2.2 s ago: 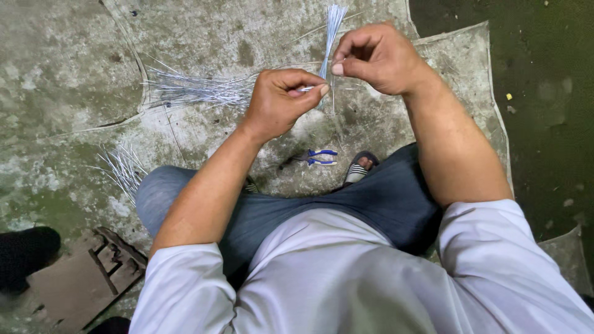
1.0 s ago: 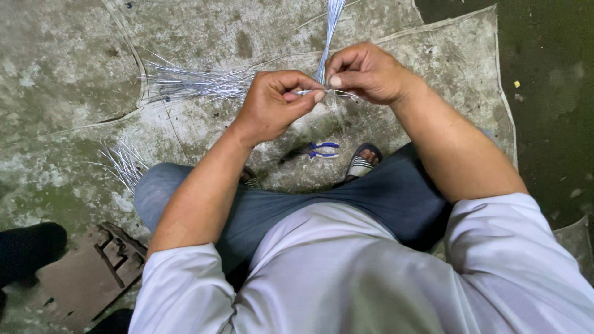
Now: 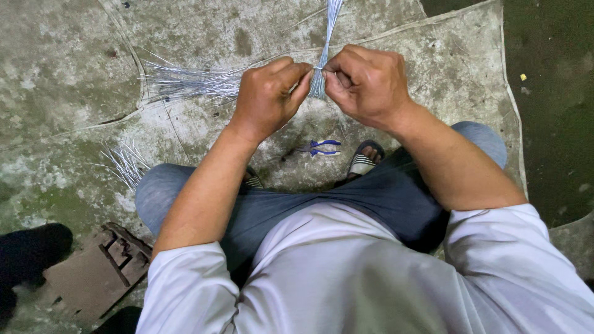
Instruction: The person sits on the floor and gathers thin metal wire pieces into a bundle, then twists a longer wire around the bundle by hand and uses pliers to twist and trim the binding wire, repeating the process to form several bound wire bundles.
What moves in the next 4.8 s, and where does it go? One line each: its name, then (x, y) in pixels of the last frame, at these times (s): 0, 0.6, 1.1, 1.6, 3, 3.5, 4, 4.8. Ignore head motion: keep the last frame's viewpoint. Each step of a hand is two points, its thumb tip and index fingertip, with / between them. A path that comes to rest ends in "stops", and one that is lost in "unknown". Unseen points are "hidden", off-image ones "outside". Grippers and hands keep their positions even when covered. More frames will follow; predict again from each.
thin bent silver wire: (317, 69) (321, 85) (311, 70) (312, 78) (323, 87) (310, 71) (313, 82) (316, 78)
left hand: (313, 78)/(312, 71) (314, 89)/(313, 87) (306, 72)/(300, 75) (310, 84)/(301, 83) (317, 93)/(312, 90) (304, 78)/(299, 76) (310, 89)/(303, 86) (310, 80)/(307, 83)
right hand: (327, 75)/(334, 75) (328, 67)/(324, 72) (316, 72)/(318, 59) (322, 85)/(321, 76) (326, 82)/(330, 90) (319, 81)/(321, 66) (324, 87)/(324, 79) (318, 84)/(326, 76)

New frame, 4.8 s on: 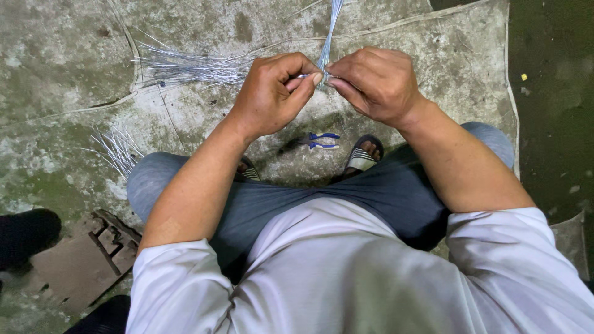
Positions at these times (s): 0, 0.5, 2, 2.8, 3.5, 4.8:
blue and white handled pliers: (318, 141) (318, 141) (318, 141) (308, 133) (285, 57) (317, 54)
thin bent silver wire: (324, 75) (327, 76) (297, 55) (286, 6) outside (293, 8)
left hand: (318, 77)/(315, 79) (321, 83)/(317, 81) (304, 51)/(305, 47) (290, 25)/(293, 18) outside (279, 34)/(279, 4)
right hand: (326, 82)/(335, 73) (331, 75)/(336, 76) (305, 84)/(309, 73) (309, 135)/(304, 118) (281, 72)/(287, 66) (314, 72)/(321, 66)

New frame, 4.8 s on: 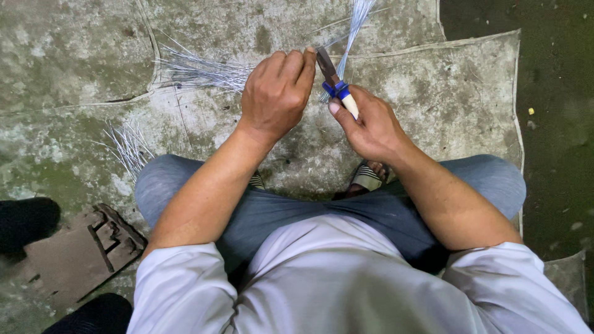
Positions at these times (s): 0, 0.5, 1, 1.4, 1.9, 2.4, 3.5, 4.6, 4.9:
blue and white handled pliers: (337, 88) (340, 92) (340, 96) (339, 95) (342, 99) (340, 103) stops
thin bent silver wire: (321, 47) (323, 52) (323, 55) (322, 56) (325, 58) (323, 63) stops
left hand: (305, 71)/(309, 44) (304, 73)/(309, 55) (312, 73)/(312, 62) (311, 76)/(311, 62) (314, 79)/(314, 66) (311, 79)/(312, 72) (312, 75)/(316, 81) stops
right hand: (334, 106)/(340, 100) (337, 109)/(344, 103) (337, 111)/(343, 105) (337, 111)/(344, 107) (340, 116)/(338, 101) (337, 119)/(337, 110) (333, 123)/(324, 108) (333, 118)/(334, 114) (332, 119)/(331, 113)

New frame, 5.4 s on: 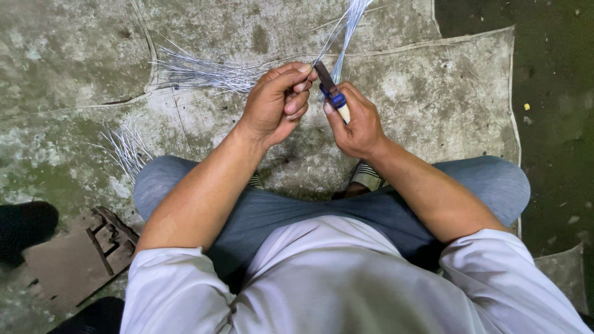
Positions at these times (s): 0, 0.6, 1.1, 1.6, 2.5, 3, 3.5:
blue and white handled pliers: (333, 96) (334, 94) (320, 123) (337, 135) stops
thin bent silver wire: (319, 57) (320, 60) (317, 56) (324, 71) (378, 70) (234, 126) (128, 168)
left hand: (302, 67)/(310, 77) (301, 71)/(311, 81) (307, 70)/(319, 78) (311, 86)/(308, 81) (351, 100)/(349, 99) unknown
right hand: (328, 106)/(330, 100) (326, 106)/(329, 100) (315, 134)/(321, 124) (329, 78)/(315, 70) (370, 69)/(365, 72) (379, 47)/(370, 41) (353, 74)/(346, 70)

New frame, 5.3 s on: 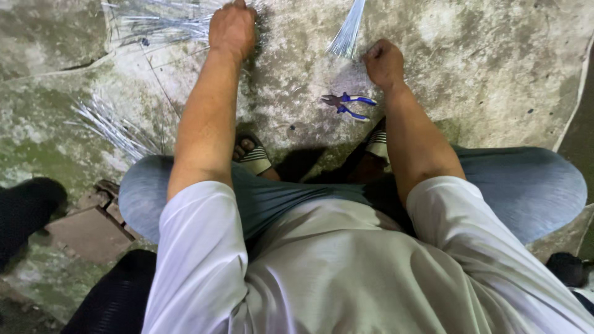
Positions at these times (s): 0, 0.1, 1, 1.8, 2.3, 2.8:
thin bent silver wire: hidden hidden (282, 96) (273, 208) (290, 200) (304, 171)
right hand: (356, 39)/(362, 42) (356, 35)/(363, 38) (364, 121)/(363, 110) (355, 259)/(354, 246) (348, 225)/(347, 216) (330, 196)/(329, 186)

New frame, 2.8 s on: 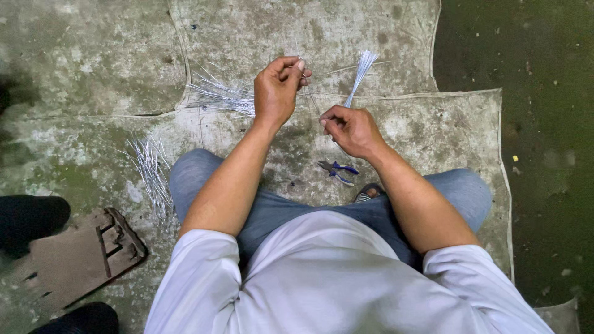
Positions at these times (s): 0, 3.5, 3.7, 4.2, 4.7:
thin bent silver wire: (310, 96) (370, 84) (376, 80) (381, 72) (354, 98)
left hand: (301, 64)/(303, 63) (340, 109)/(348, 117) (332, 110)/(340, 120) (318, 97)/(324, 93) (345, 102)/(349, 110)
right hand: (325, 122)/(324, 122) (412, 51)/(418, 52) (415, 57)/(417, 52) (418, 61)/(412, 65) (364, 94)/(362, 97)

